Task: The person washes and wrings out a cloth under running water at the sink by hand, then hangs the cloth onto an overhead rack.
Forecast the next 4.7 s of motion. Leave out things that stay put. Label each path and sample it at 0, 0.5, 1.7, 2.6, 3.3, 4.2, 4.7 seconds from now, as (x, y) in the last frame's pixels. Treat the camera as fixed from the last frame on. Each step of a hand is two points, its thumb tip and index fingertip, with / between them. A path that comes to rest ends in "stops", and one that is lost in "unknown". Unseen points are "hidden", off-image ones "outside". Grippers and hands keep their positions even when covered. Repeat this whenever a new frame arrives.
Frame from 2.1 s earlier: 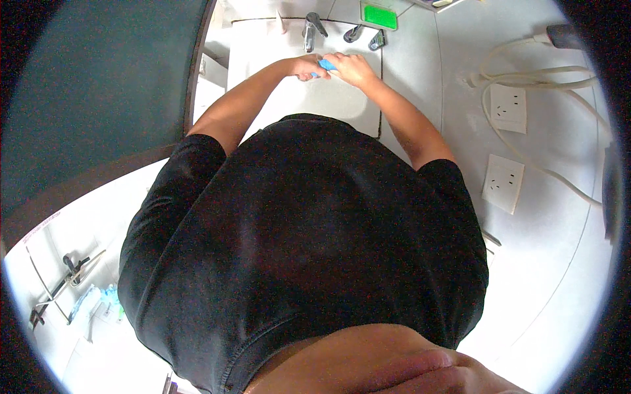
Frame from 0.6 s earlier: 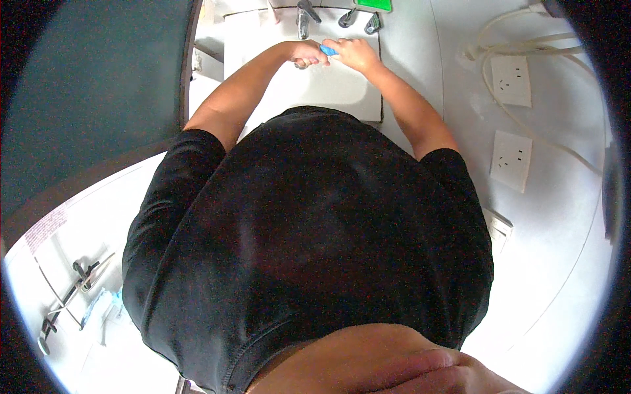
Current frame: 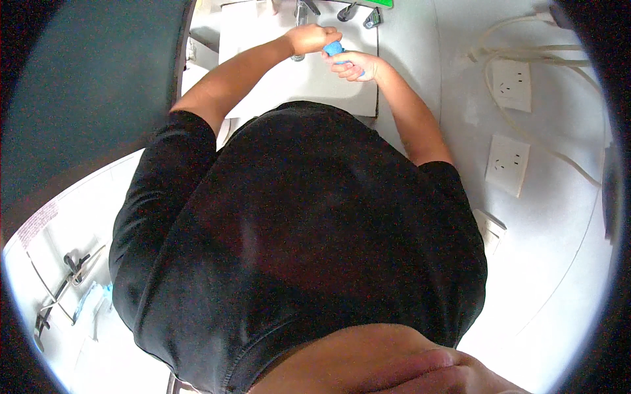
bright blue cloth: (334, 49) (329, 46) (317, 57) (316, 45) (308, 55) (257, 122) (220, 197)
left hand: (323, 47)/(336, 39) (320, 56)/(313, 54) (313, 58)/(315, 50) (313, 60)/(310, 58) (305, 65)/(305, 55) (244, 118)/(245, 110) (222, 217)/(209, 205)
right hand: (332, 55)/(329, 57) (332, 51)/(332, 42) (316, 63)/(313, 68) (326, 42)/(320, 35) (321, 55)/(310, 44) (267, 119)/(266, 117) (221, 172)/(218, 170)

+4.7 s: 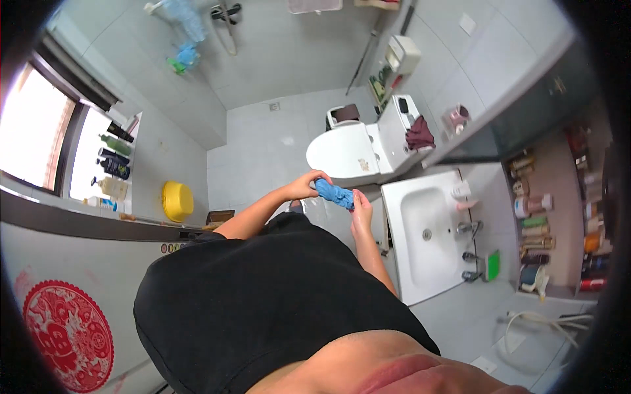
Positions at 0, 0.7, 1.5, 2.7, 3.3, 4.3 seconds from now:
bright blue cloth: (334, 193) (234, 119) (230, 48) outside stops
left hand: (318, 196)/(331, 183) (247, 124)/(250, 120) (222, 51)/(223, 48) outside outside outside
right hand: (357, 192)/(353, 190) (242, 101)/(243, 99) (240, 46)/(239, 47) outside outside outside

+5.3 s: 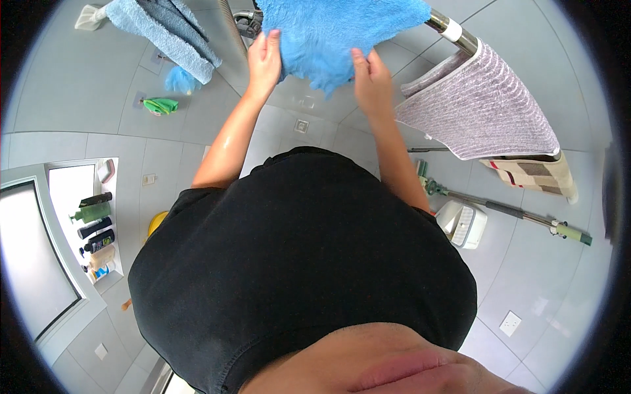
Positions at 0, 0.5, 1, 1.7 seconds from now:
mauve and white striped towel: (483, 108) (483, 108) (483, 108) (460, 100)
left hand: (278, 31)/(282, 32) (281, 42)/(272, 45) (353, 90)/(361, 87) (411, 118)/(426, 80)
right hand: (348, 56)/(351, 61) (369, 72)/(373, 71) (425, 108)/(447, 111) (410, 136)/(424, 125)

